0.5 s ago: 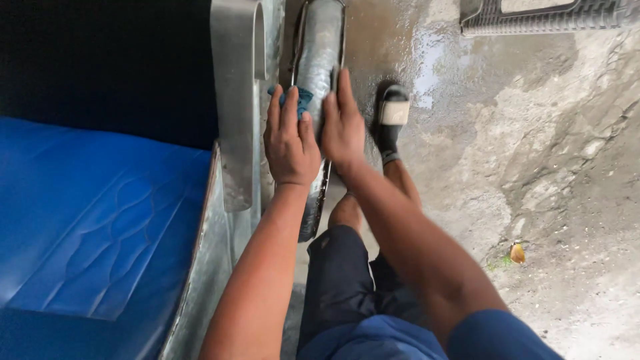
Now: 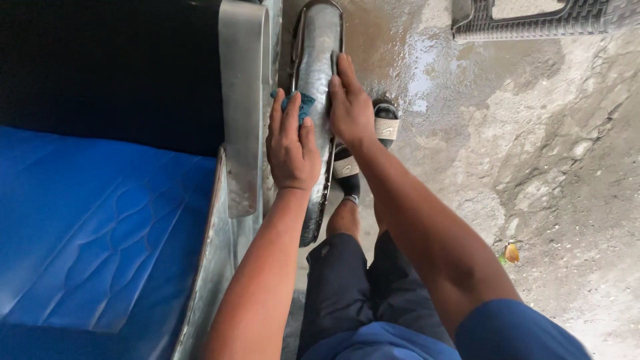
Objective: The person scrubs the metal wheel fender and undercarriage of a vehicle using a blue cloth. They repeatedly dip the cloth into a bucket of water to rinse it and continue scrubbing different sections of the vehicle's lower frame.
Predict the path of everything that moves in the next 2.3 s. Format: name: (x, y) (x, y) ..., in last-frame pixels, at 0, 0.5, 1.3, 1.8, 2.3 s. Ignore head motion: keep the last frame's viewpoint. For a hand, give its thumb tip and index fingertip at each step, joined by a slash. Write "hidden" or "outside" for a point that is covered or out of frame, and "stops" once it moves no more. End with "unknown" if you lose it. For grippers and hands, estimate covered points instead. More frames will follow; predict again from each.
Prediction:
small gray scouring pad: hidden (335, 52) (331, 45) (312, 47) (310, 62)
right hand: (335, 88)/(344, 65) (333, 80)/(342, 53) (325, 74)/(335, 41) (312, 79)/(317, 45) (310, 93)/(312, 59)

